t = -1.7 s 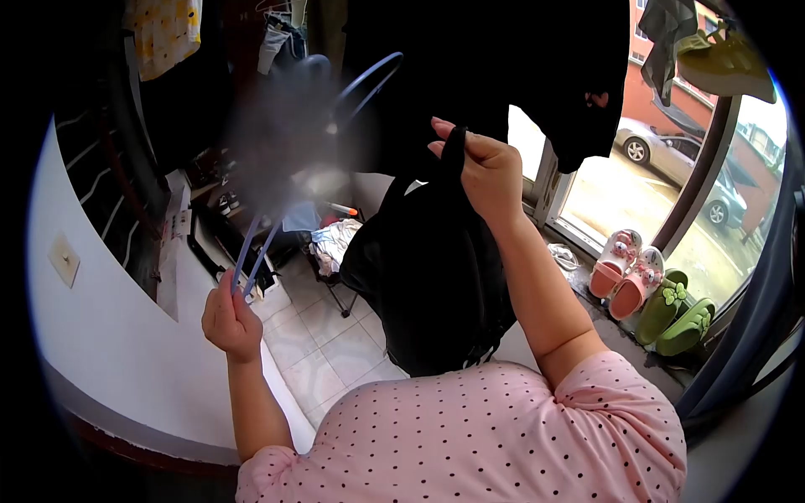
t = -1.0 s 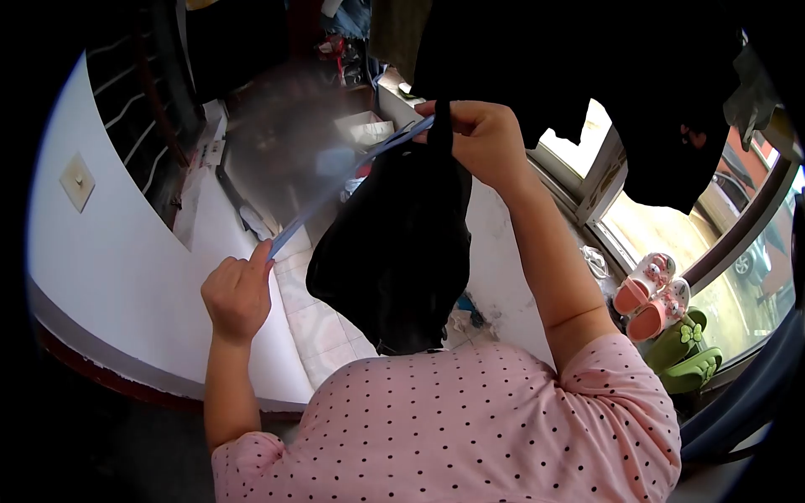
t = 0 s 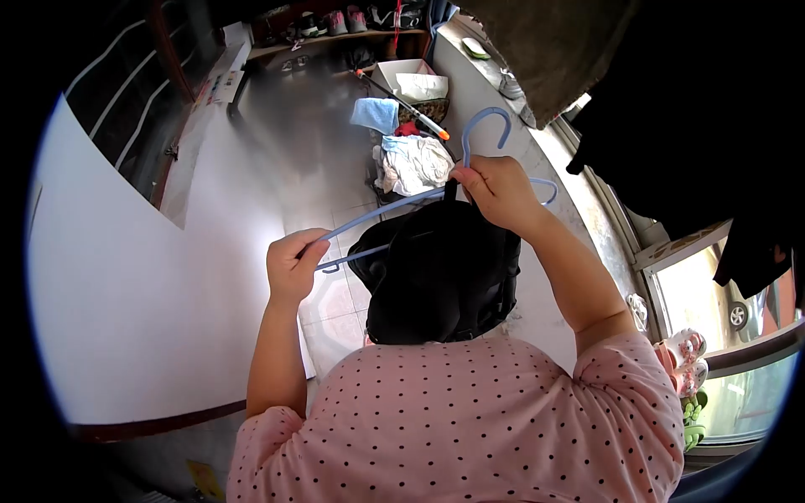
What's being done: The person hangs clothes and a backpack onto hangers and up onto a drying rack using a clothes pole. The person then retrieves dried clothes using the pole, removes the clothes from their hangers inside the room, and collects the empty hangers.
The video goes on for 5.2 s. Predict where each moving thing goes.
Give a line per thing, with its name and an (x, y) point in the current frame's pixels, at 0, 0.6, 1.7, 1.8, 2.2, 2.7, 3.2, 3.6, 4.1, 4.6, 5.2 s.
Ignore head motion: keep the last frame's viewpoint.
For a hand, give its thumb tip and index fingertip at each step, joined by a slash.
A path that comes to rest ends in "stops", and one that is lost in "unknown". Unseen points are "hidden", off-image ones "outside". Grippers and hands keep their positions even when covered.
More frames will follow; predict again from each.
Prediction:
black backpack: (438, 274) (429, 138) (450, 136) (446, 146) (427, 174) (433, 159) (411, 135) (410, 105) (424, 3) outside outside
blue plastic hanger: (443, 195) (472, 127) (484, 121) (478, 112) (447, 71) (509, 58) (471, 8) outside hidden hidden hidden
metal clothes pole with orange tip: (402, 104) (402, 104) (375, 98) (364, 111) (316, 168) (361, 182) (363, 154) (364, 109) (312, 14) outside outside
left hand: (325, 240)/(326, 233) (380, 123)/(381, 124) (396, 127)/(392, 127) (380, 148)/(375, 147) (318, 219)/(311, 206) (359, 337)/(362, 330) (354, 316)/(359, 317) (365, 286)/(358, 269) (342, 194)/(334, 169) (364, 76)/(354, 52) outside
right hand: (456, 170)/(467, 184) (491, 103)/(485, 113) (507, 105)/(502, 113) (499, 103)/(497, 113) (475, 70)/(479, 89) (473, 23)/(473, 46) outside outside unknown

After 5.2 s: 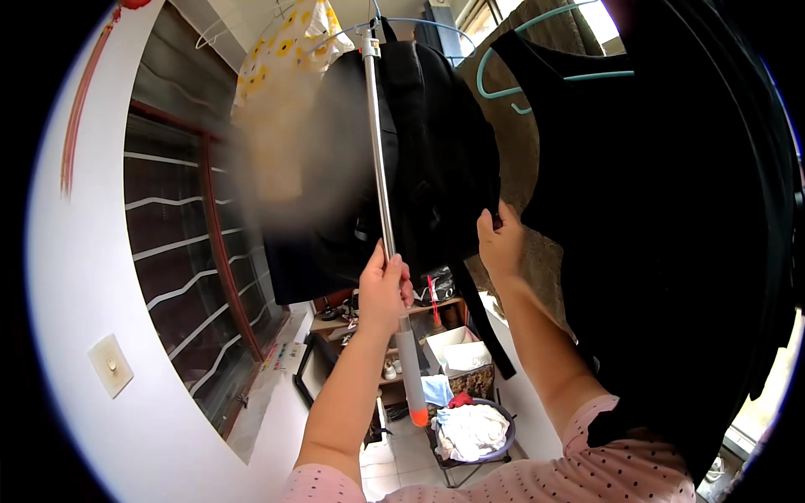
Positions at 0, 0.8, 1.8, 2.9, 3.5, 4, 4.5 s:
black backpack: (415, 157) (399, 117) (385, 94) (381, 103) stops
blue plastic hanger: (390, 25) (319, 90) (334, 59) (321, 56) stops
metal clothes pole with orange tip: (385, 226) (358, 177) (350, 135) (261, 178) (223, 165) (229, 160) (234, 150)
white shirt with yellow flowers: (289, 88) (289, 88) (289, 88) (289, 88) (256, 127) (266, 123) (272, 123)
pair of white plastic hangers: (233, 28) (233, 28) (233, 28) (233, 28) (242, 47) hidden hidden
left hand: (399, 257)/(395, 234) (361, 165)/(364, 168) (344, 103)/(347, 115) (257, 175)/(265, 179) (213, 139)/(230, 134) (223, 131)/(244, 124) (232, 119)/(247, 120)
right hand: (484, 210)/(487, 201) (405, 126)/(413, 124) (377, 102)/(388, 82) (347, 158)/(350, 139) (276, 189)/(275, 168) (298, 178)/(295, 157) (306, 196)/(300, 174)

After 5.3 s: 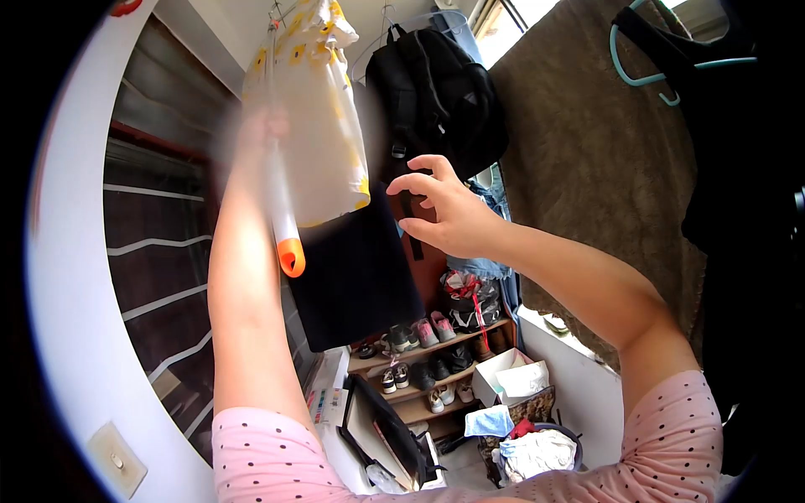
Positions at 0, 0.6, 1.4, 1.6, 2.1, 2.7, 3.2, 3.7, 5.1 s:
metal clothes pole with orange tip: (272, 136) (263, 119) (311, 339) (325, 355) (355, 351) (323, 233) (315, 184) (315, 173) (317, 245)
white shirt with yellow flowers: (312, 116) (240, 103) (353, 285) (379, 308) (415, 310) (448, 274) (423, 260) (424, 258) (402, 295)
pair of white plastic hangers: (283, 19) (247, 30) (295, 143) (321, 176) (387, 166) (401, 189) (405, 192) (410, 190) (389, 243)
navy dress with striped collar: (352, 251) (352, 251) (352, 251) (352, 251) (352, 251) (352, 251) (352, 251) (352, 251) (343, 228)
pink plastic hanger: hidden hidden hidden (308, 102) (308, 102) (308, 102) (308, 102) (308, 102) (315, 181)
left hand: (263, 104)/(280, 105) (251, 85)/(265, 90) (318, 447)/(338, 426) (328, 474)/(351, 456) (355, 466)/(372, 450) (314, 214)/(322, 214) (309, 162)/(314, 168) (313, 157)/(317, 164) (335, 350)/(344, 352)
right hand: (409, 226)/(396, 195) (454, 216)/(446, 185) (369, 133)/(372, 101) (385, 150)/(384, 144) (436, 152)/(435, 151) (457, 168)/(456, 166) (434, 170)/(435, 165) (438, 169)/(436, 164) (425, 187)/(423, 181)

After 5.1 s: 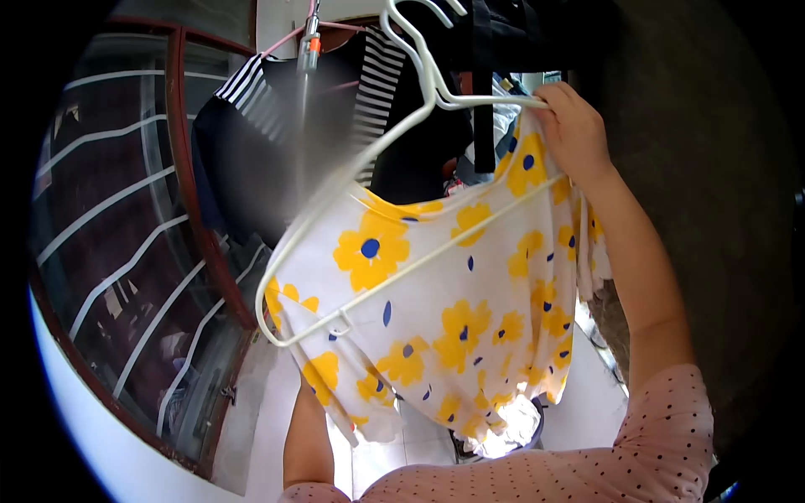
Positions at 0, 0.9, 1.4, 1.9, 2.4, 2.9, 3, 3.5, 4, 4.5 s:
metal clothes pole with orange tip: (303, 138) (376, 459) (359, 438) (345, 467) (351, 457) (392, 502) (379, 497) (307, 448) hidden hidden
white shirt with yellow flowers: (434, 302) (461, 322) (470, 329) (441, 360) (443, 335) (428, 368) (430, 382) (449, 396) (429, 373) (449, 386)
pair of white plastic hangers: (421, 157) (439, 117) (427, 128) (388, 234) (498, 218) (513, 250) (505, 256) (508, 284) (499, 274) (483, 284)
navy dress with striped collar: (346, 138) outside (521, 483) (516, 465) (502, 433) (521, 477) (526, 477) outside (494, 455) (484, 475)
pink plastic hanger: (314, 31) (458, 96) (445, 118) (414, 227) (448, 248) (488, 274) (491, 287) (501, 314) (494, 297) (473, 311)
left hand: (305, 315)/(317, 316) (368, 491)/(382, 469) outside/(355, 495) (359, 501)/(341, 491) outside/(343, 497) outside outside (308, 457)/(286, 437) (262, 307)/(262, 304) (249, 318)/(242, 308)
right hand: (538, 106)/(538, 94) (553, 103)/(562, 106) (562, 128)/(549, 107) (506, 200)/(518, 179) (511, 182)/(520, 171) (557, 282)/(543, 274) (561, 284)/(549, 282) (566, 335)/(561, 329) (559, 340)/(554, 329) (550, 342)/(548, 333)

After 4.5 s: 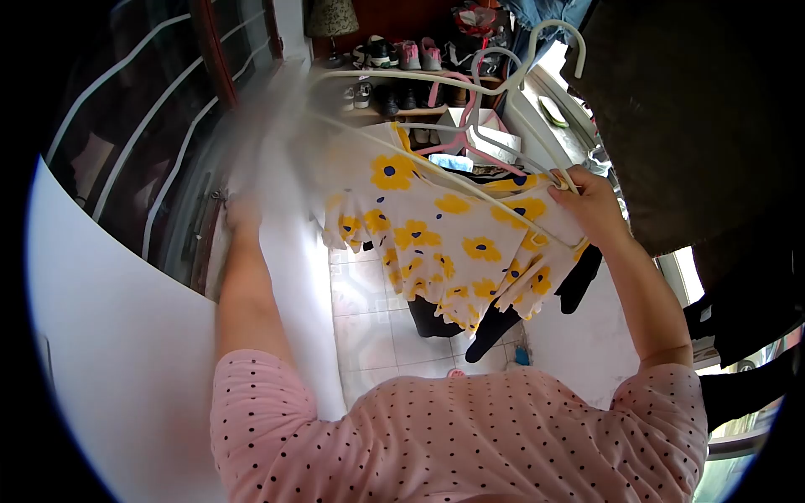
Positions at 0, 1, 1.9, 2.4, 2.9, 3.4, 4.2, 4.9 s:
white shirt with yellow flowers: (447, 233) (433, 282) (271, 428) (175, 459) (170, 477) (174, 475) (142, 498) hidden
pair of white plastic hangers: (478, 126) (380, 238) (197, 481) (135, 474) (130, 475) (136, 477) hidden hidden
navy dress with striped collar: (478, 324) (388, 267) (206, 486) (210, 481) outside (188, 501) (188, 489) (116, 477)
pink plastic hanger: (462, 141) hidden (188, 497) (142, 496) (137, 500) (140, 498) hidden hidden
left hand: (252, 200)/(244, 193) (339, 265)/(347, 222) (208, 498)/(200, 490) (149, 500)/(140, 495) stops
right hand: (550, 191)/(548, 182) (530, 235)/(514, 207) (218, 420)/(218, 418) (117, 376)/(124, 374) (123, 426)/(110, 408) (120, 414)/(116, 409) (80, 408)/(81, 415) unknown

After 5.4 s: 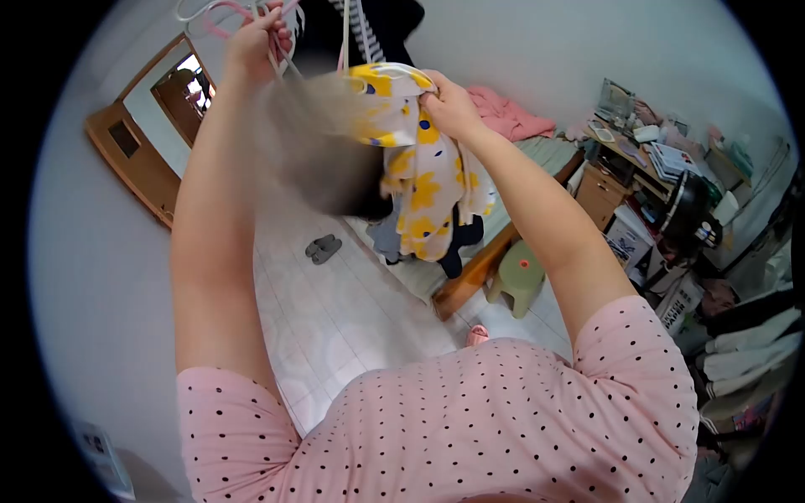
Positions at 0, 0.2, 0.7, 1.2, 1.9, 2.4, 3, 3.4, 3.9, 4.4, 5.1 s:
white shirt with yellow flowers: (409, 157) (393, 179) (433, 283) (433, 283) hidden hidden hidden hidden hidden hidden hidden
pair of white plastic hangers: (302, 38) (290, 43) (288, 115) (334, 189) (386, 147) (688, 440) hidden hidden hidden hidden hidden
navy dress with striped collar: (358, 138) (337, 202) (345, 243) (376, 265) (449, 315) (449, 315) (449, 315) hidden hidden hidden hidden
pink plastic hanger: (277, 31) (270, 37) (254, 117) (305, 187) (392, 153) (631, 417) hidden hidden hidden hidden hidden
left hand: (278, 9)/(281, 9) (271, 25)/(274, 26) (276, 116)/(268, 117) (278, 208)/(279, 199) (353, 160)/(351, 154) (629, 426)/(637, 410) unknown
right hand: (423, 95)/(417, 79) (395, 130)/(381, 118) (357, 142)/(391, 91) (425, 132)/(421, 130) (479, 194)/(480, 190) (662, 428)/(672, 403) unknown

